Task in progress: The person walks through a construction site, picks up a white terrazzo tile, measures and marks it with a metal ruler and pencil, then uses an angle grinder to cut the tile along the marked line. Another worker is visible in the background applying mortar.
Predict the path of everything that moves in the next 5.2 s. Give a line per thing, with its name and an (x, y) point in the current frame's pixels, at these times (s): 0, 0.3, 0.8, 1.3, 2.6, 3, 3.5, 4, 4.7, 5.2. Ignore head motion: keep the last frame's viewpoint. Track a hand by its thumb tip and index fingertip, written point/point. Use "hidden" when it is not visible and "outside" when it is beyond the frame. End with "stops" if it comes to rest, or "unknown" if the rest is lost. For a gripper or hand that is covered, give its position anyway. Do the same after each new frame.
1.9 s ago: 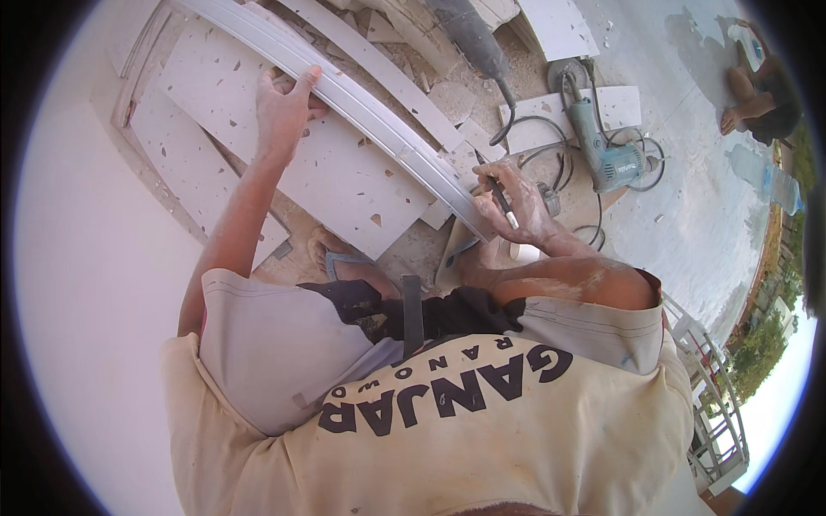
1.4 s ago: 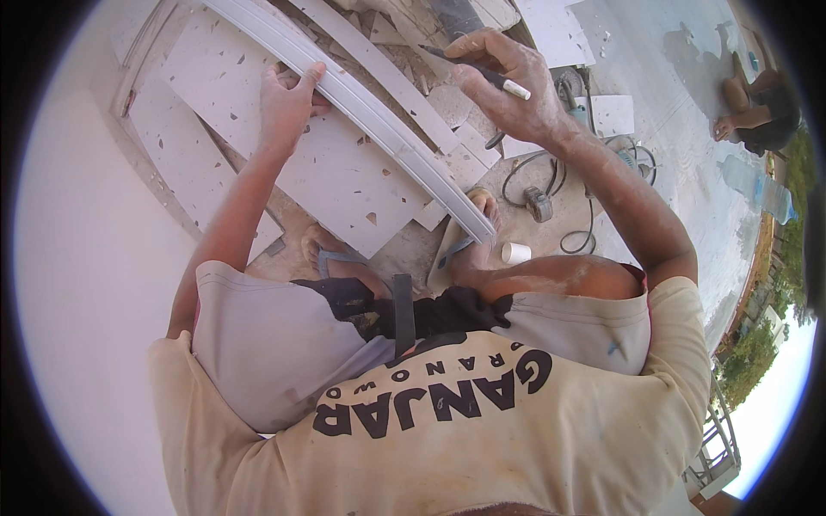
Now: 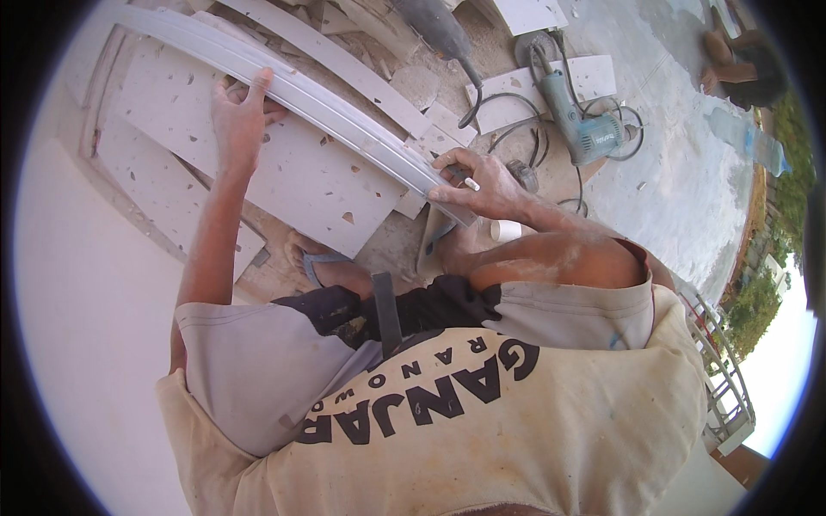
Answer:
long metal straightedge ruler: (285, 85) (288, 86) (289, 86) (291, 85) (262, 68) (262, 66) (261, 67) (262, 66) (282, 77) (281, 75)
black marking pencil with white end: (458, 175) (465, 180) (463, 177) (451, 123) outside outside (176, 1) outside (268, 31) (243, 22)
left hand: (269, 71)/(242, 77) (276, 70)/(244, 77) (275, 70)/(246, 76) (276, 70)/(244, 76) (284, 76)/(256, 79) (286, 75)/(261, 74) (285, 76)/(260, 74) (285, 73)/(260, 71) (282, 72)/(257, 76) (280, 70)/(253, 75)
right hand: (433, 199)/(441, 169) (437, 201)/(446, 172) (436, 200)/(445, 171) (441, 136)/(428, 114) outside outside (179, 2)/(173, 1) outside (275, 33)/(266, 30) (250, 27)/(247, 25)

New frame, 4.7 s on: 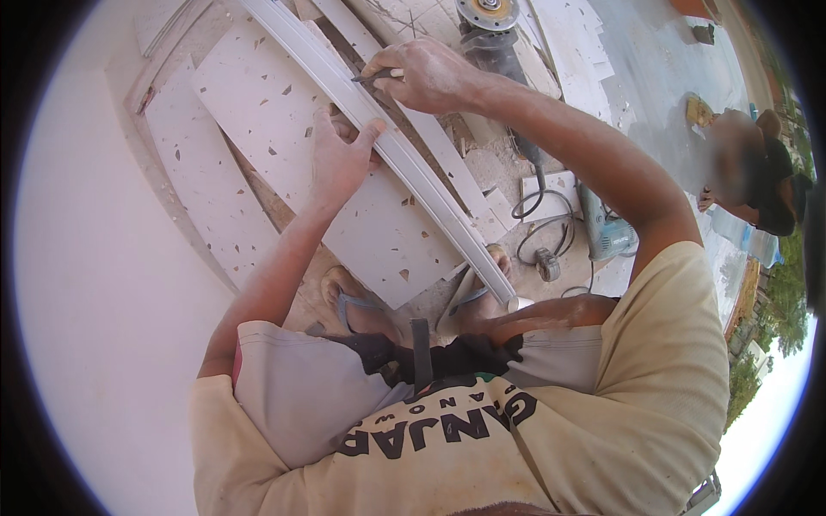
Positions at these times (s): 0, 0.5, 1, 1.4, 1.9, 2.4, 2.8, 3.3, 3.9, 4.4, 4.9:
long metal straightedge ruler: (374, 125) (377, 123) (371, 121) (371, 121) (372, 121) (380, 132) (376, 131) (378, 132) (382, 139) stops
black marking pencil with white end: (377, 76) (353, 56) (305, 12) outside (319, 32) (437, 163) (419, 131) (358, 66) (475, 216) (501, 243) (491, 222)
right hand: (385, 82)/(374, 73) (365, 66)/(357, 60) (309, 14)/(315, 17) outside (321, 39)/(319, 32) (439, 175)/(438, 159) (430, 144)/(433, 138) (369, 82)/(374, 77) (477, 226)/(474, 214) (504, 253)/(501, 243) (498, 235)/(496, 231)

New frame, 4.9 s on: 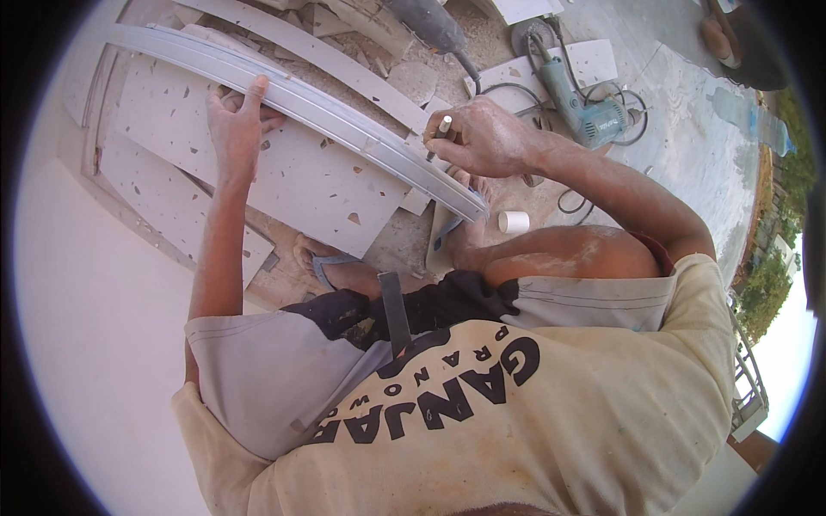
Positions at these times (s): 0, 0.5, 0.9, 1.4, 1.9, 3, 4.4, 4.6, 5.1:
long metal straightedge ruler: (281, 94) (281, 94) (280, 92) (280, 88) (170, 167) (161, 212) stops
black marking pencil with white end: (439, 135) (367, 93) (315, 71) (299, 30) (257, 99) (236, 211) stops
large white terrazzo tile: (240, 132) (240, 132) (240, 132) (240, 132) (240, 132) (245, 115) (262, 103) stops
dark grey angle grinder: (427, 19) (427, 19) (427, 19) (427, 19) (427, 19) (427, 19) (427, 19) outside (498, 14)
left hand: (264, 76)/(240, 83) (268, 76)/(245, 83) (267, 75)/(244, 83) (271, 64)/(244, 81) (141, 144)/(127, 155) (176, 164)/(162, 168) (201, 88)/(162, 92) (279, 56)/(247, 36) (553, 81)/(525, 57)
right hand: (438, 146)/(440, 143) (362, 101)/(375, 94) (303, 77)/(325, 70) (288, 42)/(290, 35) (272, 127)/(250, 102) (321, 77)/(330, 54) outside outside outside

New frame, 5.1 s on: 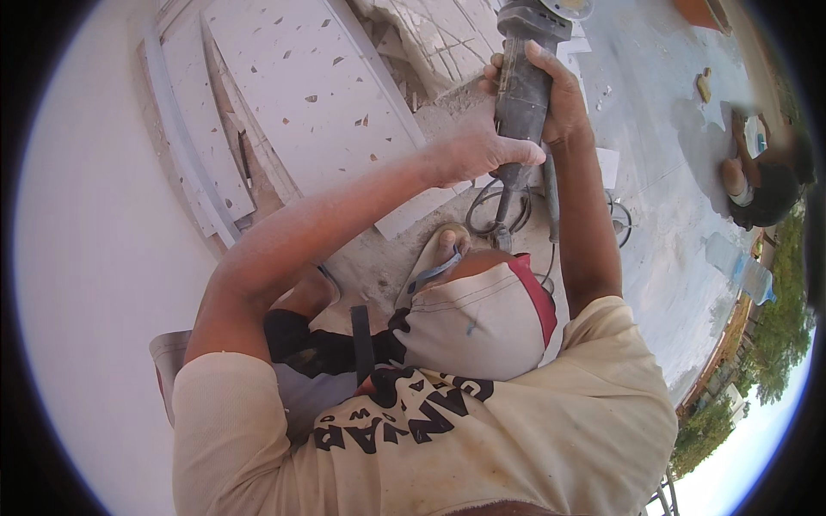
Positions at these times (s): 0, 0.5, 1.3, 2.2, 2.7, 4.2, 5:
dark grey angle grinder: (523, 90) (558, 154) (538, 207) (503, 227) (505, 228) (498, 213) (490, 198)
left hand: (544, 158)/(532, 135) (552, 231)/(536, 193) (509, 274)/(510, 231) unknown
right hand: (532, 48)/(503, 46) (553, 125)/(547, 129) (526, 183)/(532, 174) (487, 235)/(505, 208) (487, 233)/(507, 209) (481, 218)/(504, 192) (473, 203)/(494, 178)

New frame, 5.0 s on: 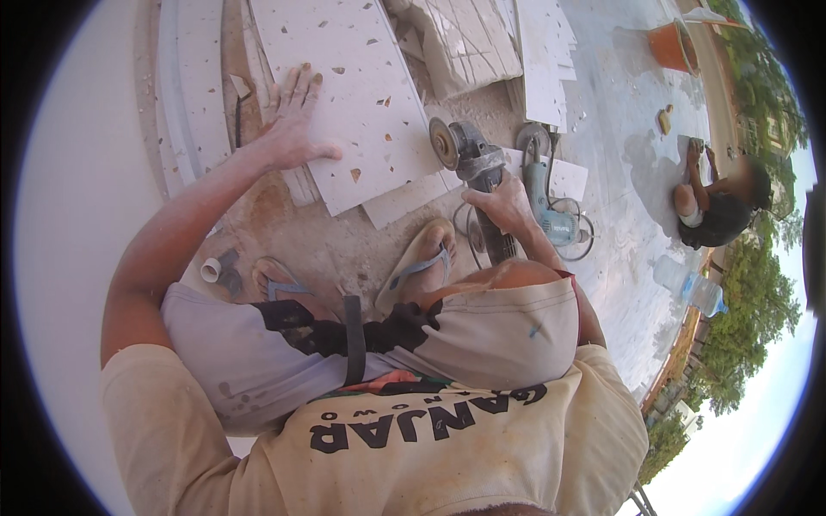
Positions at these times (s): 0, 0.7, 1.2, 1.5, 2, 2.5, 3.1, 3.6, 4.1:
dark grey angle grinder: (488, 188) (482, 172) (479, 162) (477, 156) (475, 145) (471, 134) (467, 121) (463, 113) (460, 104)
right hand: (469, 194)/(484, 176) (463, 179)/(478, 162) (460, 170)/(478, 155) (462, 163)/(476, 148) (456, 153)/(469, 138) (452, 142)/(468, 129) (448, 127)/(463, 119) (445, 117)/(459, 110) (443, 109)/(460, 104)

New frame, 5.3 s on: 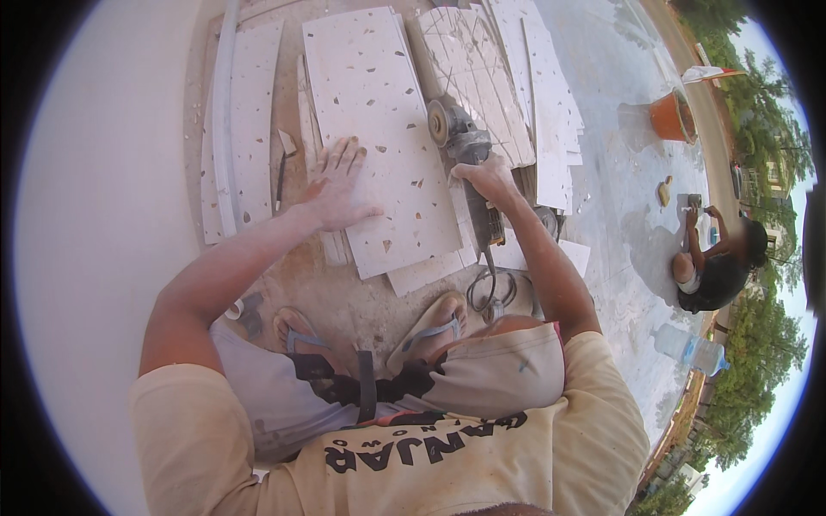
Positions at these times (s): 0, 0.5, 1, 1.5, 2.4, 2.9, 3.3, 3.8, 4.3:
dark grey angle grinder: (475, 166) (474, 157) (470, 149) (469, 142) (462, 126) (460, 117) (458, 111) (455, 102) (453, 94)
left hand: (375, 208)/(360, 148) (381, 140)/(361, 111) stops
right hand: (459, 171)/(471, 172) (456, 165)/(472, 163) (452, 154)/(468, 152) (451, 145)/(467, 145) (445, 128)/(461, 131) (443, 119)/(457, 124) (441, 114)/(455, 117) (439, 104)/(453, 110) (438, 97)/(451, 99)

